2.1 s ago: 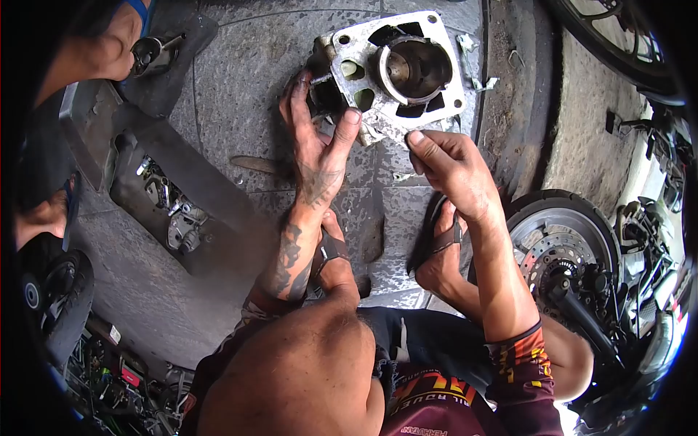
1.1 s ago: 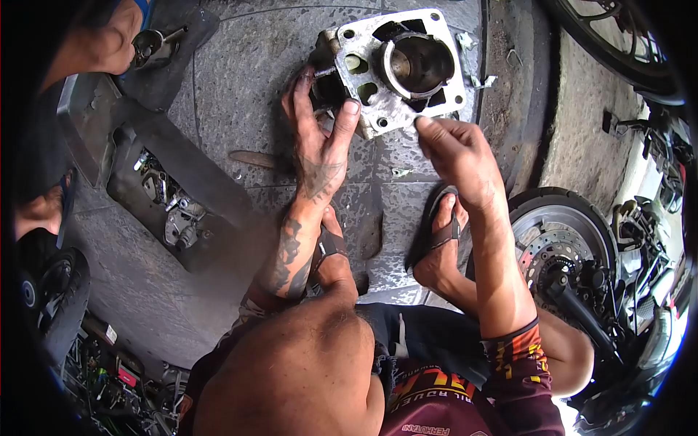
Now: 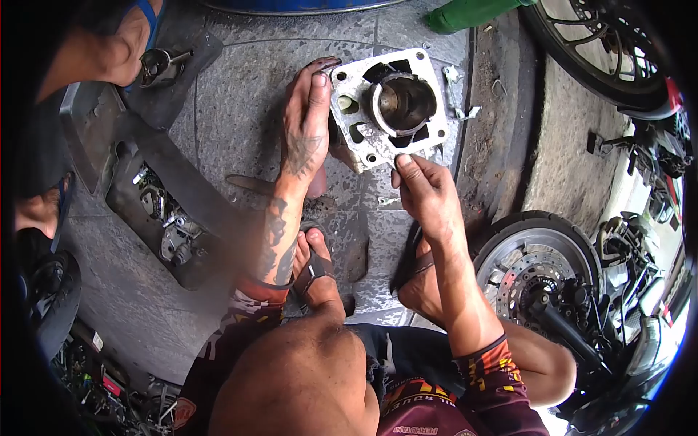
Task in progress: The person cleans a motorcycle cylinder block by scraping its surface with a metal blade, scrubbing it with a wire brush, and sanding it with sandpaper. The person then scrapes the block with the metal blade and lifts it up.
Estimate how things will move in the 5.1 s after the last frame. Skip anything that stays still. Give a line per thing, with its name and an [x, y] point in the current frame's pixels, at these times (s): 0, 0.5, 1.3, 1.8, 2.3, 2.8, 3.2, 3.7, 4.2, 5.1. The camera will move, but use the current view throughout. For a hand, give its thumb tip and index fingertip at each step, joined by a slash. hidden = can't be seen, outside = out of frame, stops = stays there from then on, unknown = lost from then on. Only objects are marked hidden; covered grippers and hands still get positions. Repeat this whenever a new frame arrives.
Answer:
silver motorcycle cylinder block: [387, 109] [386, 108] [392, 122] stops
flat metal scraper blade: [380, 144] [370, 148] [385, 171] [366, 161] [369, 160] [373, 159] [376, 157] [373, 164] [373, 162] [351, 167]
left hand: [320, 74]/[332, 65] [306, 85]/[326, 72] [333, 166]/[324, 131] [347, 155]/[332, 131] [345, 151]/[330, 135] [343, 152]/[330, 135] [345, 152]/[333, 135] [344, 153]/[334, 135] [343, 152]/[331, 134] [324, 147]/[330, 126]
right hand: [401, 153]/[393, 187] [391, 157]/[388, 191] [401, 192]/[391, 218] [386, 179]/[375, 212] [393, 178]/[379, 207] unknown

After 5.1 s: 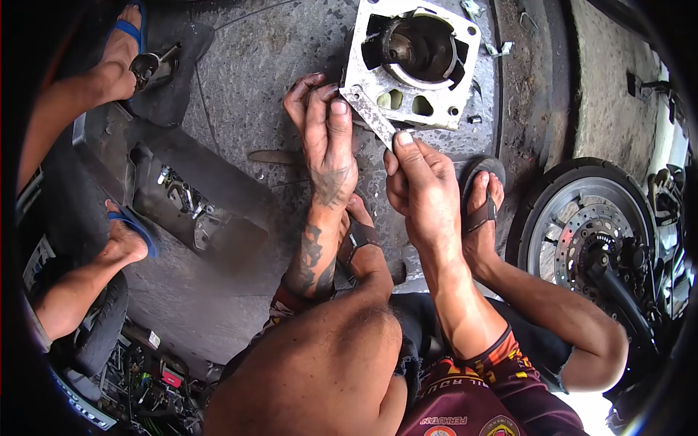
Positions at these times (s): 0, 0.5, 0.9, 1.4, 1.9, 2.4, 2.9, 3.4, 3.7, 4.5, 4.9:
silver motorcycle cylinder block: [409, 63] [410, 64] [411, 64] [415, 65] [417, 64] [418, 64] [420, 65] [419, 66] [413, 62] [386, 47] [386, 47]
flat metal scraper blade: [372, 117] [367, 114] [383, 98] [392, 100] [391, 110] [414, 113] [419, 119] [446, 120] [449, 118] [429, 170] [367, 208]
left hand: [335, 100]/[341, 77] [338, 100]/[345, 86] [338, 99]/[344, 87] [342, 104]/[347, 88] [349, 103]/[351, 91] [350, 103]/[353, 86] [348, 105]/[352, 87] [353, 103]/[352, 88] [341, 103]/[345, 85] [309, 91]/[293, 43] [353, 196]/[344, 185]
right hand: [403, 130]/[389, 170] [398, 126]/[387, 167] [411, 120]/[393, 157] [413, 121]/[395, 158] [418, 124]/[404, 166] [440, 131]/[420, 164] [445, 134]/[428, 168] [467, 135]/[452, 164] [475, 133]/[459, 163] [451, 146]/[428, 163] [415, 191]/[425, 181]

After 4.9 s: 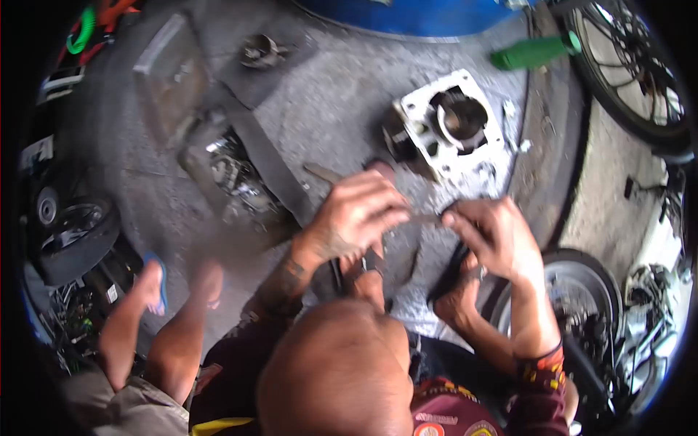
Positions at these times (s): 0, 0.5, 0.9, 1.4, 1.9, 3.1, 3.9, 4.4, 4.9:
flat metal scraper blade: [425, 219] [435, 239] [441, 213] stops
wooden-handled wire brush: [326, 174] [356, 190] [345, 193] [368, 219] [516, 156] [492, 175] [470, 146] [454, 194] [479, 93]
left hand: [405, 216]/[401, 207] [336, 179]/[341, 160] [332, 189]/[342, 167] [355, 245]/[362, 221] [412, 129]/[412, 104] [442, 103]/[411, 64] [436, 114]/[412, 64] stops
right hand: [448, 221]/[452, 219] [453, 240]/[454, 233] [444, 247]/[445, 223] [425, 287]/[424, 263] [520, 186]/[511, 191] [500, 215]/[516, 197] [477, 182]/[502, 144] [463, 228]/[489, 189] [487, 135]/[505, 98]

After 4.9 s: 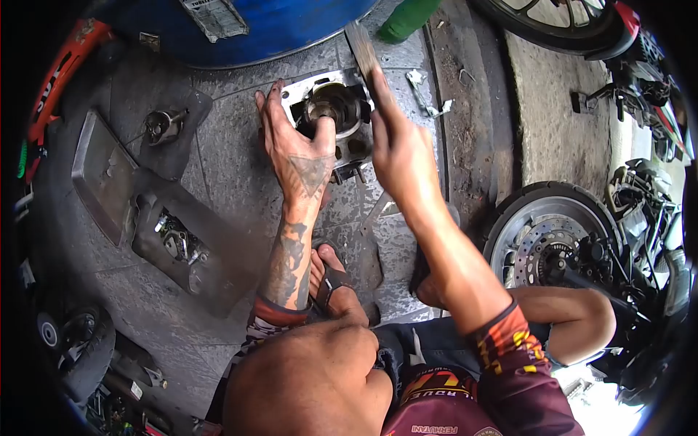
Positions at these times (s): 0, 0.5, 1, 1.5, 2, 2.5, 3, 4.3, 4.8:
silver motorcycle cylinder block: [330, 120] [330, 120] [332, 118] [333, 112] [328, 108] [335, 97] [340, 96] [351, 92] [380, 102]
wooden-handled wire brush: [375, 76] [398, 140] [383, 95] [389, 143] [385, 138] [380, 64] [364, 50] [440, 120] [423, 72]
left hand: [322, 116]/[281, 82] [318, 113]/[275, 82] [326, 120]/[282, 87] [321, 107]/[281, 86] [324, 112]/[271, 88] [321, 99]/[268, 74] [329, 92]/[271, 61] [321, 87]/[302, 49] [363, 106]/[342, 59]
right hand: [378, 119]/[384, 73] [398, 179]/[404, 136] [378, 149]/[391, 99] [382, 189]/[397, 145] [383, 187]/[397, 143] [387, 100]/[387, 58] [376, 92]/[373, 47] [437, 160]/[454, 124] [430, 110]/[436, 76]

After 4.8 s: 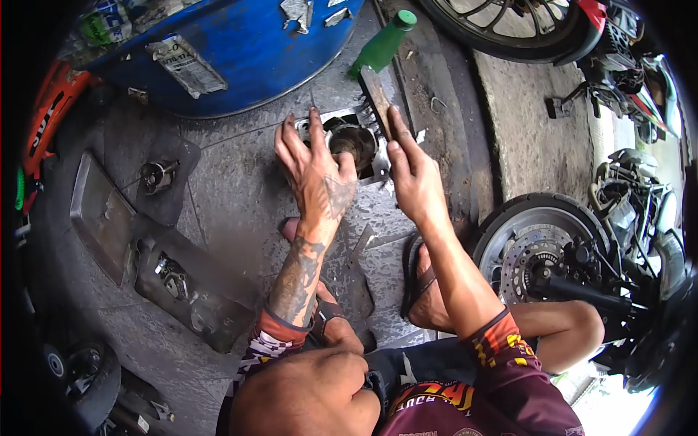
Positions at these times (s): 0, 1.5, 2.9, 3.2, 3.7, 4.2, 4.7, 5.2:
silver motorcycle cylinder block: [351, 148] [348, 151] [338, 175] stops
wooden-handled wire brush: [387, 117] [403, 158] [383, 187] [353, 130] [388, 199] [386, 216] [364, 144] [351, 125]
left hand: [336, 153]/[313, 111] [342, 153]/[306, 107] [326, 163]/[314, 132] [323, 164]/[311, 131] [323, 161]/[313, 133] stops
right hand: [396, 152]/[400, 118] [406, 184]/[415, 145] [386, 227]/[392, 186] [367, 170]/[365, 131] [389, 235]/[390, 198] [397, 258]/[397, 220] [372, 175]/[373, 136] [361, 160]/[360, 122]

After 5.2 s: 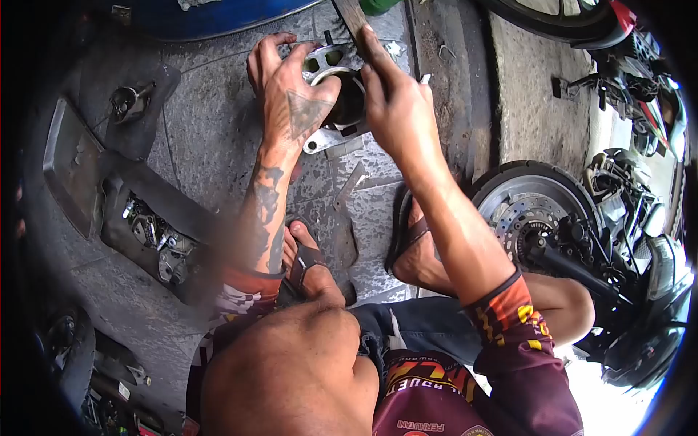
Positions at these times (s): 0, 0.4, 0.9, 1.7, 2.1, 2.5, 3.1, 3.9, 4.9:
wooden-handled wire brush: [365, 38] [370, 40] [363, 60] [371, 10] [427, 52] [372, 21] [341, 50] [346, 67] [339, 61]
left hand: [327, 77]/[314, 48] [327, 80]/[313, 52] [323, 78]/[309, 46] [331, 78]/[310, 51] [335, 94]/[289, 32] [330, 101]/[263, 71] [325, 103]/[265, 82] stops
right hand: [372, 77]/[376, 37] [377, 80]/[380, 40] [375, 107]/[372, 58] [387, 47]/[378, 7] [453, 83]/[445, 17] [414, 58]/outside [372, 82]/[354, 38] [362, 92]/[352, 60] [358, 88]/[351, 52]

